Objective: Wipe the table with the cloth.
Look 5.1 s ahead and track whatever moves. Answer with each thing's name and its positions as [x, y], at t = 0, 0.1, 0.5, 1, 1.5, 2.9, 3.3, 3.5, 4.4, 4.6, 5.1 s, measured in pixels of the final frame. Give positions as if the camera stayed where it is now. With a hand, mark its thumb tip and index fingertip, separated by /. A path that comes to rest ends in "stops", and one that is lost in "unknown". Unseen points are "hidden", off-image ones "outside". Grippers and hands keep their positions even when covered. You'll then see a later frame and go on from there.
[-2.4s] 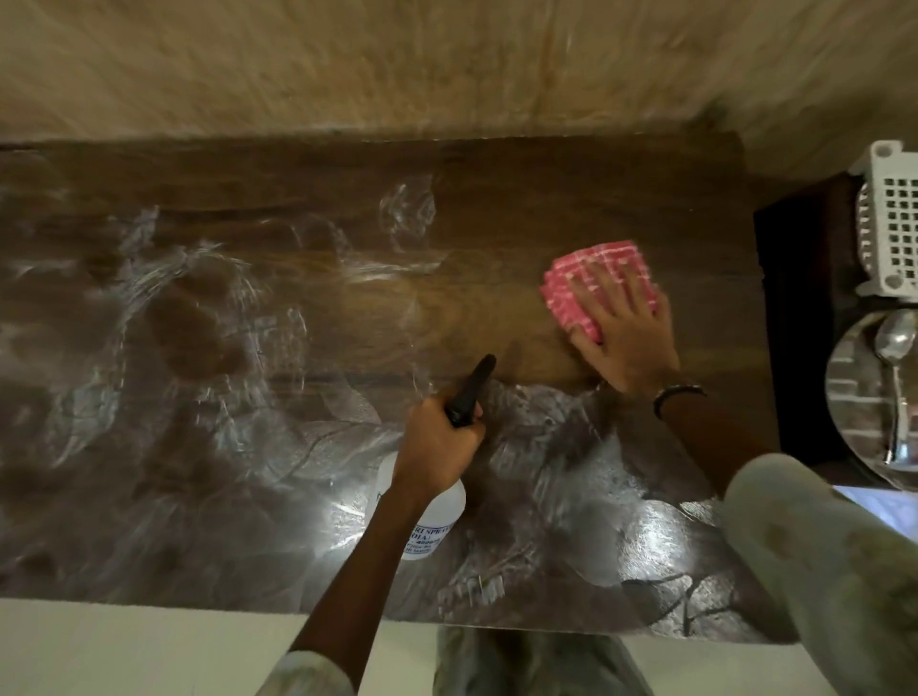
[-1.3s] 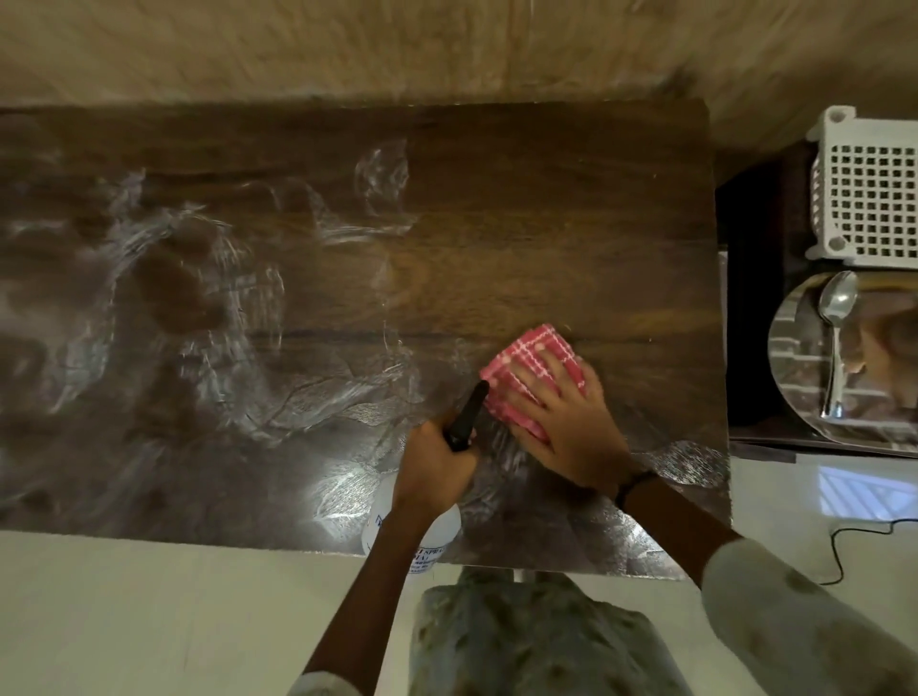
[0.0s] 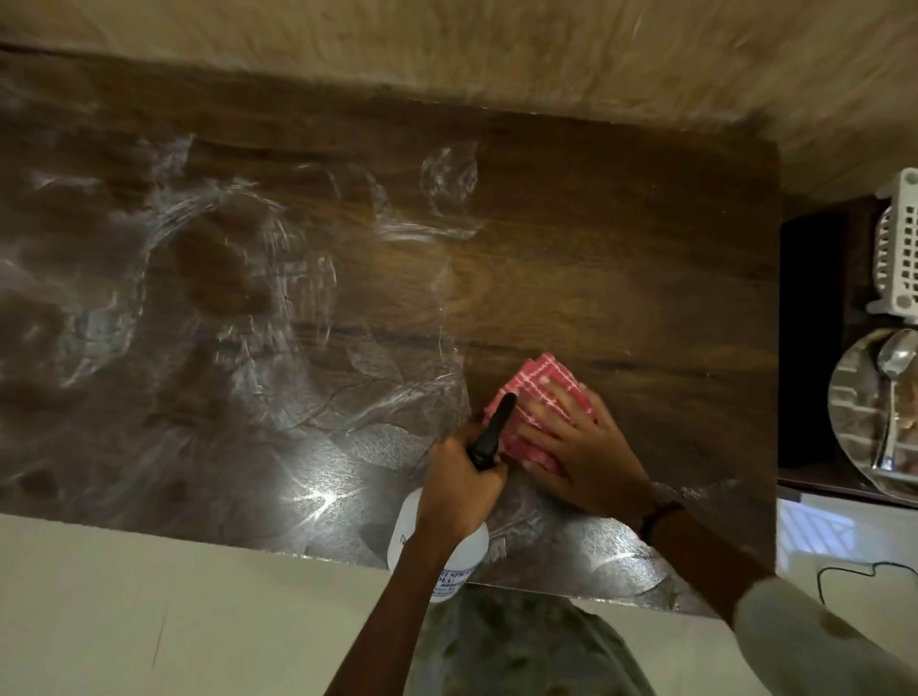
red checkered cloth: [539, 405] [571, 392] [513, 414] [658, 466] [569, 487] [471, 494] [477, 503] [411, 494] [450, 502] [465, 475] [472, 452]
white spray bottle with black nozzle: [445, 531] [436, 540] [444, 582] [479, 670] outside outside outside outside [279, 666] [304, 618] [303, 573]
left hand: [500, 460]/[502, 454] [492, 465]/[496, 454] [496, 505]/[501, 502] [538, 596]/[543, 588] [517, 621]/[526, 603] [414, 620]/[416, 616] [373, 611]/[376, 611] [359, 602]/[361, 606] [340, 571]/[343, 570] [368, 541]/[374, 528] [370, 496]/[375, 499]
right hand: [528, 458]/[515, 418] [555, 444]/[546, 395] [500, 474]/[492, 427] [629, 513]/[637, 454] [541, 537]/[536, 485] [455, 555]/[443, 504] [469, 558]/[450, 508] [391, 550]/[385, 501] [437, 556]/[426, 504] [443, 520]/[444, 467] [446, 499]/[451, 446]

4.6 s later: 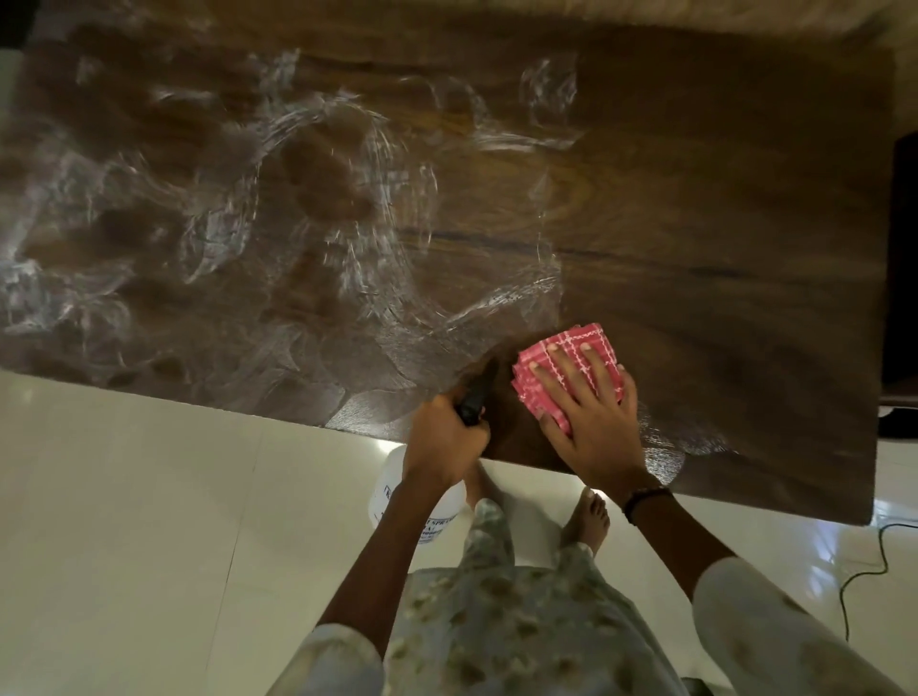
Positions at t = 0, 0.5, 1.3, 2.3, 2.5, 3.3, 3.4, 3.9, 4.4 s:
red checkered cloth: [565, 372] [573, 350] [546, 291] [553, 296] [555, 295] [516, 250] [551, 228] [514, 230] [567, 179]
white spray bottle with black nozzle: [425, 484] [427, 439] [388, 417] [427, 358] [437, 334] [410, 333] [412, 333] [417, 327] [458, 220]
left hand: [481, 419]/[484, 411] [485, 377]/[492, 377] [439, 357]/[446, 350] [491, 297]/[491, 302] [500, 282]/[502, 284] [459, 265]/[463, 259] [459, 266]/[467, 256] [462, 268]/[469, 259] [522, 167]/[525, 164]
right hand: [544, 412]/[543, 366] [548, 393]/[550, 346] [518, 329]/[524, 285] [519, 331]/[530, 288] [520, 332]/[531, 287] [504, 296]/[495, 255] [530, 268]/[529, 226] [498, 278]/[488, 241] [535, 220]/[544, 183]

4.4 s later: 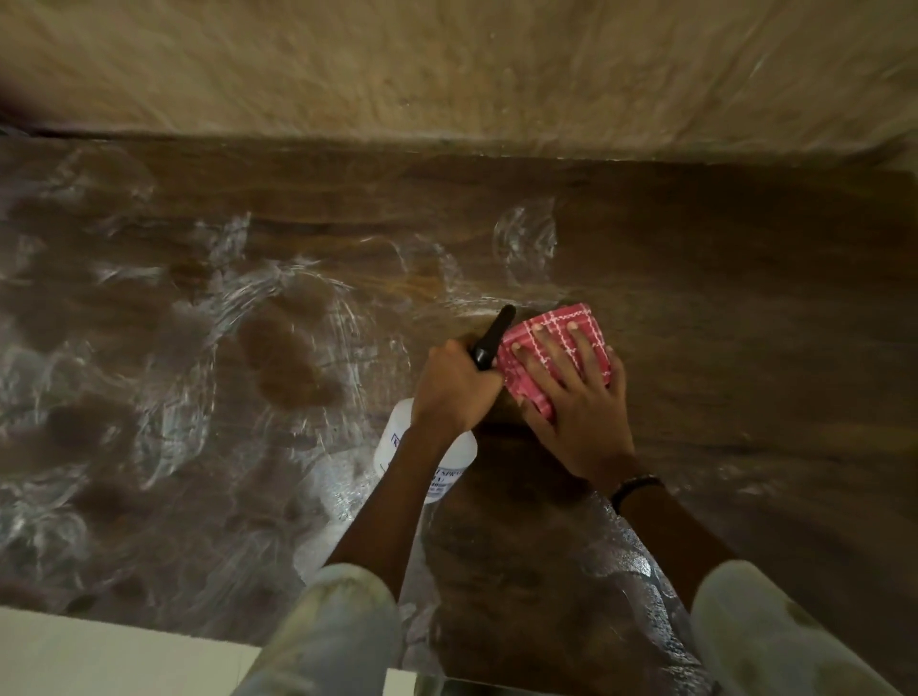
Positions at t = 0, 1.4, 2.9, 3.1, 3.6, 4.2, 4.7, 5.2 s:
red checkered cloth: [554, 350] [529, 170] [369, 182] [387, 232] [333, 196] [308, 197] [445, 279] [477, 371]
white spray bottle with black nozzle: [432, 441] [390, 389] [251, 325] [228, 326] [218, 322] [207, 326] [235, 412] [279, 492]
left hand: [501, 365]/[503, 369] [427, 311]/[433, 306] [306, 249]/[308, 253] [285, 253]/[290, 250] [281, 254]/[277, 253] [265, 261]/[262, 260] [302, 341]/[303, 337] [347, 424]/[350, 424]
right hand: [521, 402]/[528, 350] [488, 206]/[499, 158] [341, 225]/[352, 186] [371, 279]/[364, 237] [313, 242]/[319, 208] [286, 246]/[298, 217] [416, 320]/[432, 274] [442, 416]/[461, 364]

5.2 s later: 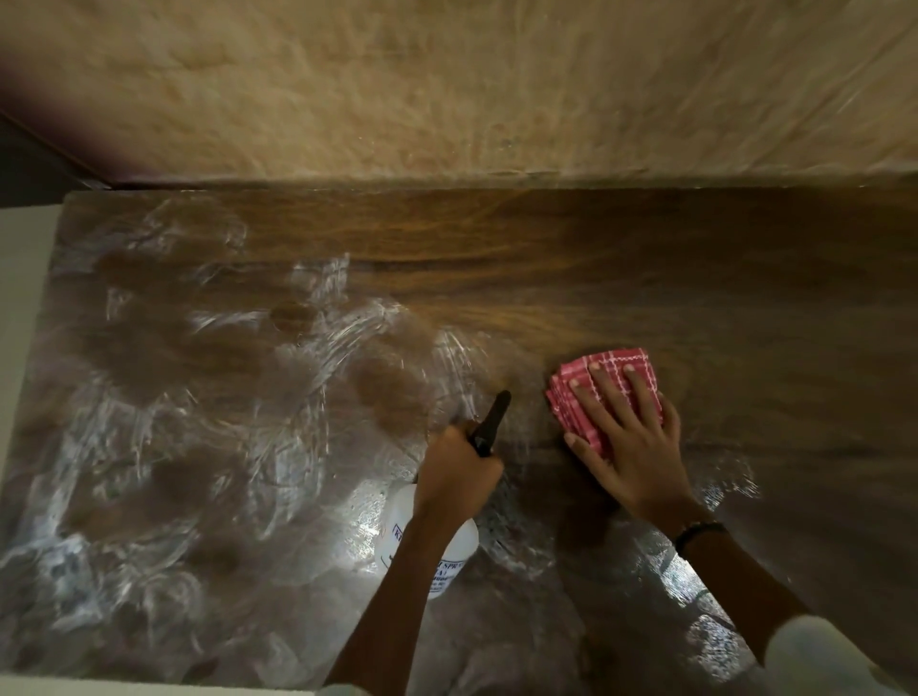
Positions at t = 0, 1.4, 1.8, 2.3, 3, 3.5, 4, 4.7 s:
red checkered cloth: [602, 392] [486, 384] [440, 351] [591, 450] [534, 452] [542, 458] [529, 492] [585, 525]
white spray bottle with black nozzle: [433, 528] [399, 543] [406, 550] [421, 675] outside outside outside outside
left hand: [487, 454]/[495, 453] [447, 453]/[445, 463] [451, 463]/[454, 470] [485, 589]/[488, 579] [479, 598]/[482, 589] [462, 608]/[467, 599] [464, 618]/[469, 605] [495, 693]/[500, 674]
right hand: [573, 439]/[580, 386] [475, 431]/[467, 387] [425, 403]/[416, 355] [567, 495]/[567, 438] [505, 501]/[504, 446] [513, 508]/[515, 450] [516, 546]/[504, 490] [559, 575]/[560, 512]

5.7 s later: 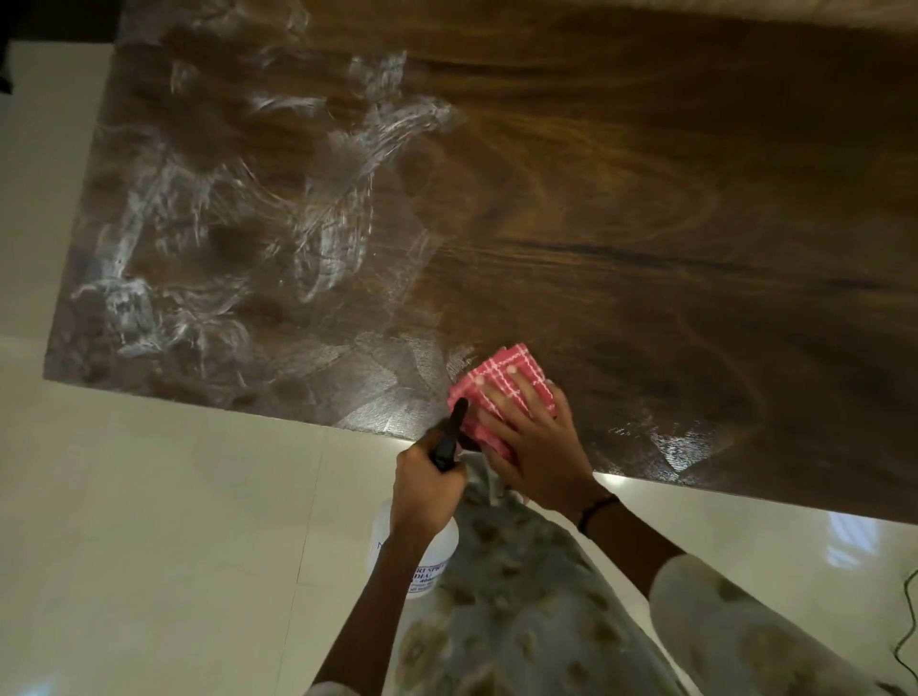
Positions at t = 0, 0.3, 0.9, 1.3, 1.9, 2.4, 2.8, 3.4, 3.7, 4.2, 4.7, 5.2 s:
red checkered cloth: [501, 395] [568, 388] [508, 378] [477, 353] [434, 366] [389, 392] [442, 329] [435, 241] [393, 300] [380, 248] [404, 215] [446, 223]
white spray bottle with black nozzle: [419, 535] [398, 524] [321, 516] [309, 522] [279, 503] [271, 488] [300, 424] [266, 371] [263, 367] [262, 366] [267, 371] [299, 321]
left hand: [453, 462]/[460, 449] [440, 450]/[445, 443] [372, 452]/[375, 446] [362, 459]/[369, 453] [326, 431]/[331, 424] [325, 420]/[324, 417] [362, 355]/[357, 354] [329, 312]/[329, 312] [320, 313]/[320, 316] [323, 316]/[326, 310] [323, 317]/[325, 316] [357, 265]/[362, 263]
right hand: [487, 448]/[475, 407] [552, 436]/[547, 390] [492, 424]/[487, 381] [457, 398]/[456, 356] [429, 417]/[409, 373] [387, 441]/[363, 407] [420, 377]/[421, 335] [406, 280]/[416, 237] [384, 354]/[370, 313] [360, 294]/[360, 257] [380, 258]/[383, 218] [427, 270]/[426, 224]

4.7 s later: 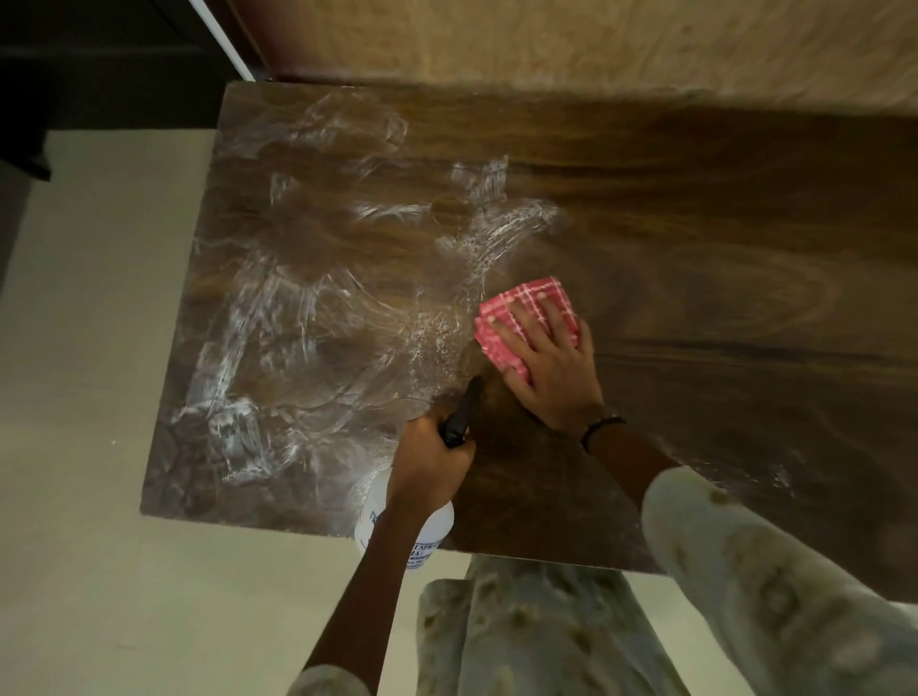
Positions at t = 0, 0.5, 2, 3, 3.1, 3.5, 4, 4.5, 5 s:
red checkered cloth: [526, 323] [571, 329] [518, 223] [573, 218] [576, 193] [510, 155] [531, 112] [534, 107] [500, 141]
white spray bottle with black nozzle: [412, 507] [440, 449] [453, 387] [455, 285] [454, 290] [454, 291] [450, 291] [432, 284] [383, 231]
left hand: [462, 441]/[462, 438] [493, 383]/[496, 379] [483, 321]/[486, 315] [499, 220]/[500, 220] [494, 220]/[489, 225] [487, 223]/[486, 229] [484, 216]/[481, 229] [458, 214]/[462, 216] [425, 168]/[426, 170]
right hand: [505, 368]/[500, 324] [557, 379]/[548, 330] [495, 265]/[495, 226] [549, 263]/[549, 218] [552, 236]/[554, 193] [493, 199]/[489, 166] [500, 152]/[506, 117] [497, 132]/[515, 95] [476, 183]/[479, 144]

